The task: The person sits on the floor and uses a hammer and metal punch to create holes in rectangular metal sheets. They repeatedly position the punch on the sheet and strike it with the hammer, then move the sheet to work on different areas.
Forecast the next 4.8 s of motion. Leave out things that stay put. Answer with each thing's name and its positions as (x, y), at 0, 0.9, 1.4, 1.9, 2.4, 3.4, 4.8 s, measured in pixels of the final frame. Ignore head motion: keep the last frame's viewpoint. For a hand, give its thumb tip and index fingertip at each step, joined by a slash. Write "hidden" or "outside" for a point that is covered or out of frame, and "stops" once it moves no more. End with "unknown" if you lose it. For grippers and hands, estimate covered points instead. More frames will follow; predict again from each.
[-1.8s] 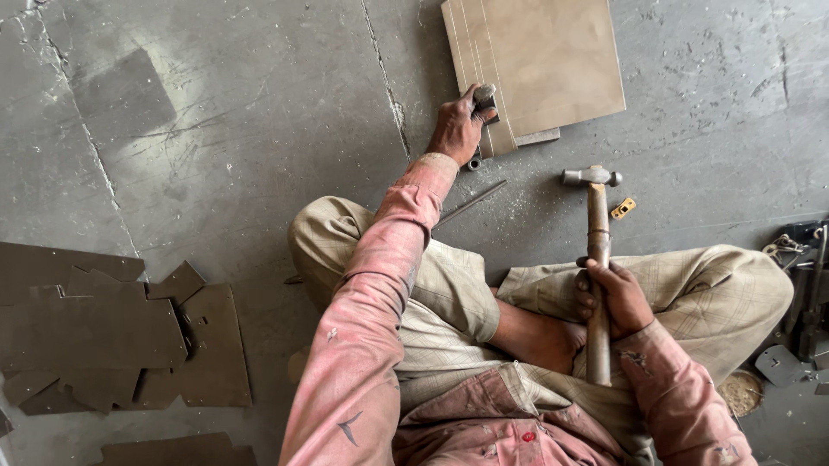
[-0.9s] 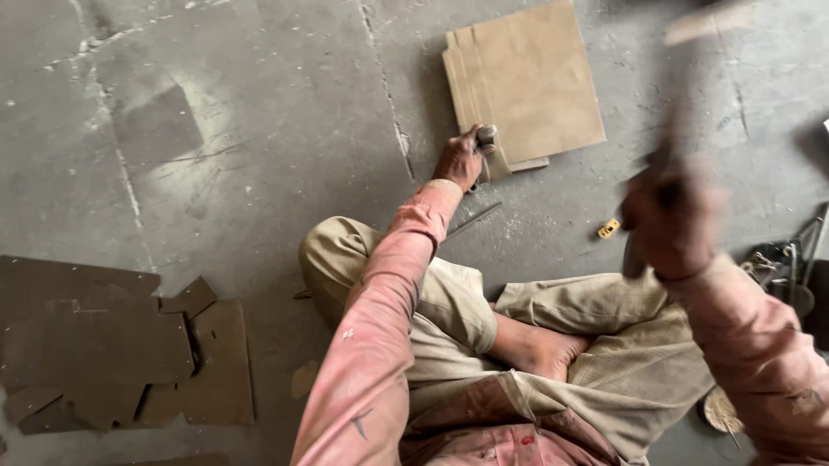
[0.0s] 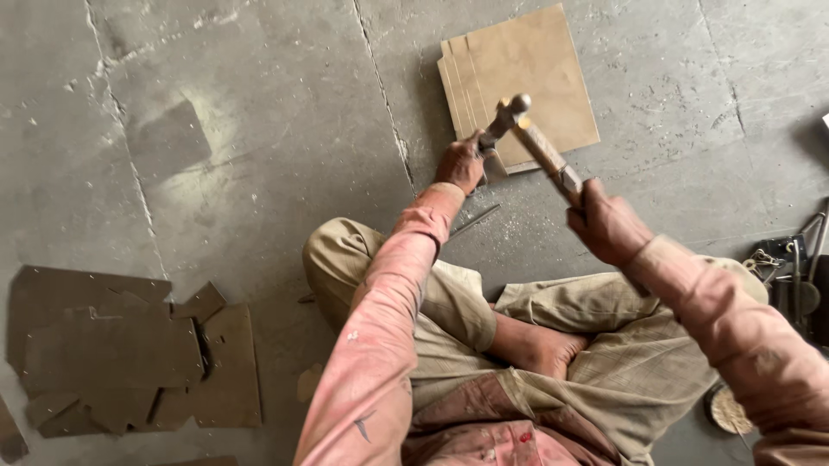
ball-peen hammer with wooden handle: (554, 166) (727, 159) (743, 134) (575, 267) (572, 292) (559, 175) (556, 182)
tan scribed metal sheet: (521, 85) (521, 85) (521, 85) (521, 85) (523, 92) (529, 91) (538, 80)
short steel chisel punch: (486, 145) (491, 152) (490, 147) (453, 154) (454, 140) (464, 137) (469, 117)
left hand: (494, 150)/(485, 130) (497, 153)/(488, 136) (497, 151)/(488, 135) (460, 148)/(454, 148) (471, 153)/(456, 153) (479, 146)/(464, 133) (482, 125)/(466, 123)
right hand: (581, 196)/(596, 188) (616, 191)/(623, 188) (638, 182)/(645, 186) (573, 294)/(577, 295) (549, 279)/(558, 258) (568, 208)/(569, 169) (564, 204)/(560, 168)

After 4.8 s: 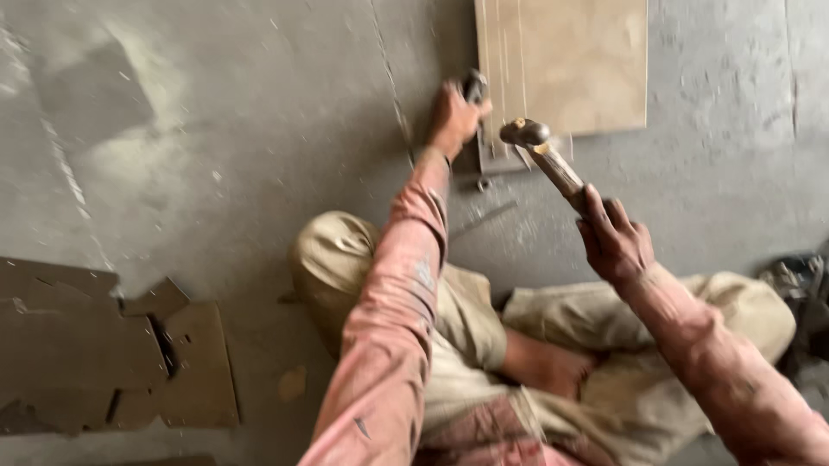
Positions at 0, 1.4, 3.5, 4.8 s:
ball-peen hammer with wooden handle: (570, 185) (555, 187) (544, 285) (544, 285)
tan scribed metal sheet: (563, 58) (564, 63) (505, 40) (505, 40)
left hand: (488, 100)/(469, 96) (492, 107)/(477, 101) (441, 108)/(419, 93) (443, 169)/(431, 157)
right hand: (578, 215)/(583, 178) (567, 219)/(568, 179) (797, 333)/(799, 326) (615, 282)/(619, 275)

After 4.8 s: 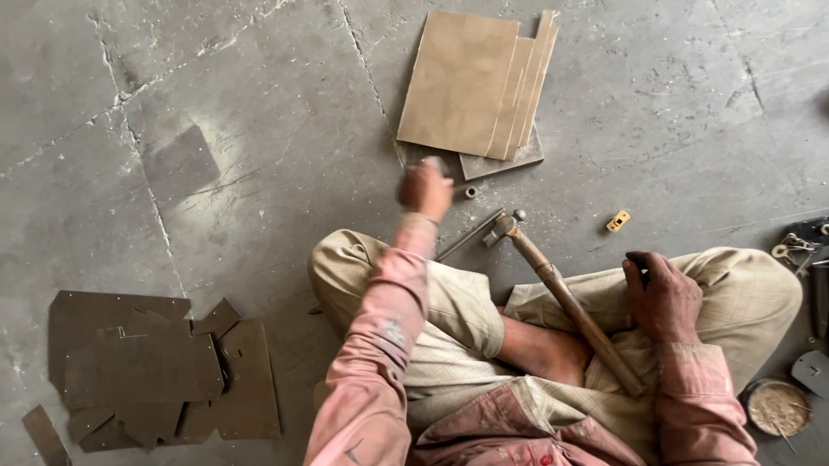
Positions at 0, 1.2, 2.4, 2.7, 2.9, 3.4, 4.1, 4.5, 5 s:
ball-peen hammer with wooden handle: (557, 287) (557, 277) (748, 172) (657, 96) (756, 151) (777, 183) (668, 124) (770, 182) (736, 105)
short steel chisel punch: hidden (503, 95) (503, 108) (503, 111) (505, 114) (505, 116) (510, 111) stops
left hand: (449, 181)/(437, 172) (511, 104)/(515, 84) (506, 117)/(507, 96) (507, 117)/(506, 98) (502, 120)/(509, 100) (508, 120)/(508, 97) (513, 112)/(512, 88) (514, 117)/(510, 101) (510, 113)/(514, 102)
right hand: (627, 262)/(632, 256) (557, 289)/(551, 291) (663, 180)/(671, 169) (624, 180)/(625, 184) (621, 168)/(628, 163) (756, 161)/(780, 156) (640, 178)/(668, 175) (661, 180)/(676, 174) (654, 149)/(659, 156)

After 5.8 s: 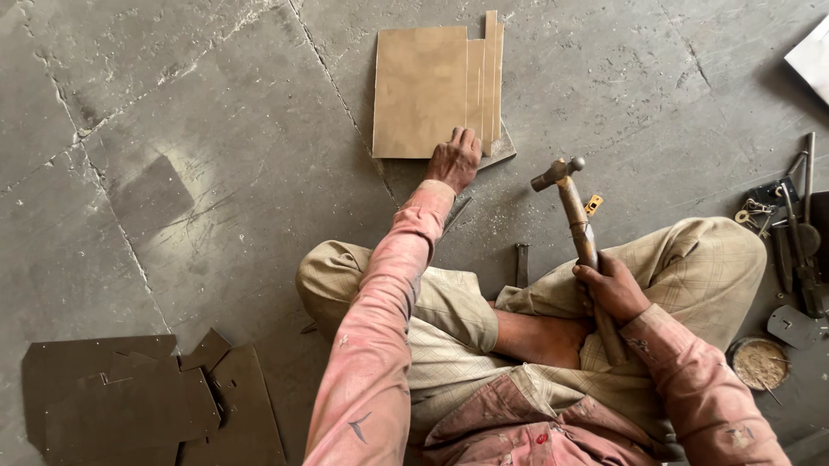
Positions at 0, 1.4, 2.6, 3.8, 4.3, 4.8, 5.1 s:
ball-peen hammer with wooden handle: (582, 239) (586, 236) (543, 181) (550, 165) (563, 167) (531, 162) (527, 173)
tan scribed metal sheet: (437, 92) (414, 129) (400, 131) (398, 118) (401, 118) (402, 122) (404, 127)
left hand: (469, 145)/(468, 147) (474, 162)/(469, 168) (404, 159)/(380, 180) (403, 155)/(375, 173) stops
right hand: (575, 269)/(579, 272) (580, 261)/(583, 266) (555, 212)/(567, 204) (565, 191)/(582, 181) (586, 194)/(600, 191) (550, 185)/(566, 173) (546, 195)/(560, 184)

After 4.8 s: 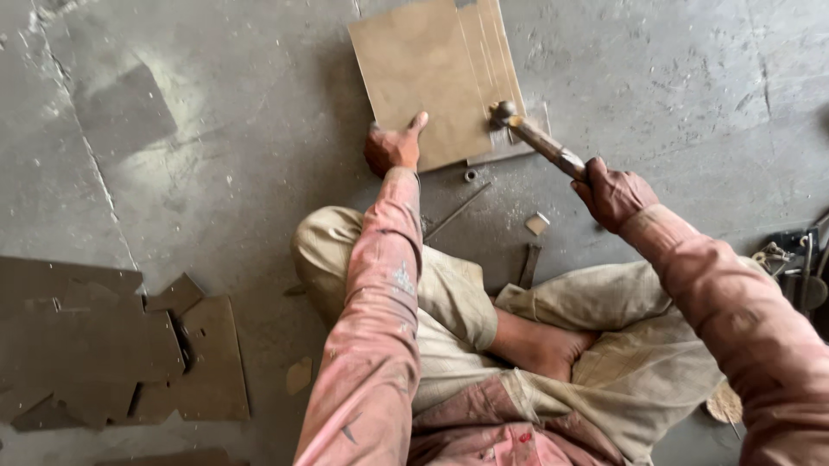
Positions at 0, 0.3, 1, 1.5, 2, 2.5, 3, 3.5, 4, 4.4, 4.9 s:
ball-peen hammer with wooden handle: (561, 158) (554, 169) (543, 176) (577, 214) (559, 271) (559, 274) (560, 267) (574, 184) (576, 173) (626, 245) (638, 242)
tan scribed metal sheet: (437, 80) (437, 87) (460, 48) (441, 47) (481, 83) (499, 95) (486, 90) (478, 73) (474, 79) (482, 93) (485, 89)
left hand: (425, 117)/(388, 130) (426, 117)/(383, 130) (460, 117)/(443, 105) (431, 110)/(425, 98) (424, 16)/(417, 30) (475, 22)/outside (449, 154)/(434, 155) (438, 135)/(420, 131) (440, 139)/(424, 141) (452, 159)/(431, 156) (495, 196)/(484, 199)
right hand: (575, 187)/(595, 178) (568, 196)/(585, 188) (559, 202)/(577, 196) (582, 246)/(586, 256) (561, 292)/(552, 298) (562, 293)/(554, 296) (555, 293)/(555, 296) (579, 217)/(596, 209) (587, 207)/(604, 201) (616, 261)/(608, 263) (630, 254)/(617, 259)

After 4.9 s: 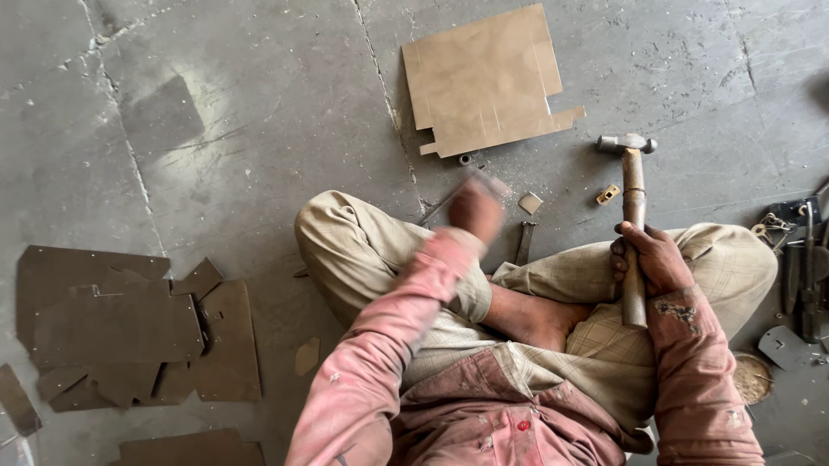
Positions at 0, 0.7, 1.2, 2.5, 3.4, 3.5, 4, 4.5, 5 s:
ball-peen hammer with wooden handle: (633, 211) (632, 213) (628, 206) (628, 203) (751, 162) (690, 159) (723, 149) (783, 193) (572, 147)
short steel chisel punch: (525, 242) (477, 114) (476, 101) (476, 101) (479, 111) (478, 106) (483, 108) (485, 113) (484, 122)
left hand: (491, 174)/(482, 178) (488, 120)/(478, 109) (486, 106)/(475, 86) (489, 108)/(478, 90) (488, 119)/(482, 104) stops
right hand: (625, 223)/(615, 230) (623, 225)/(614, 232) (619, 222)/(609, 228) (622, 215)/(611, 216) (736, 156)/(724, 156) (627, 153)/(630, 151) (642, 153)/(652, 147) (754, 173)/(772, 165) (581, 186)/(588, 179)

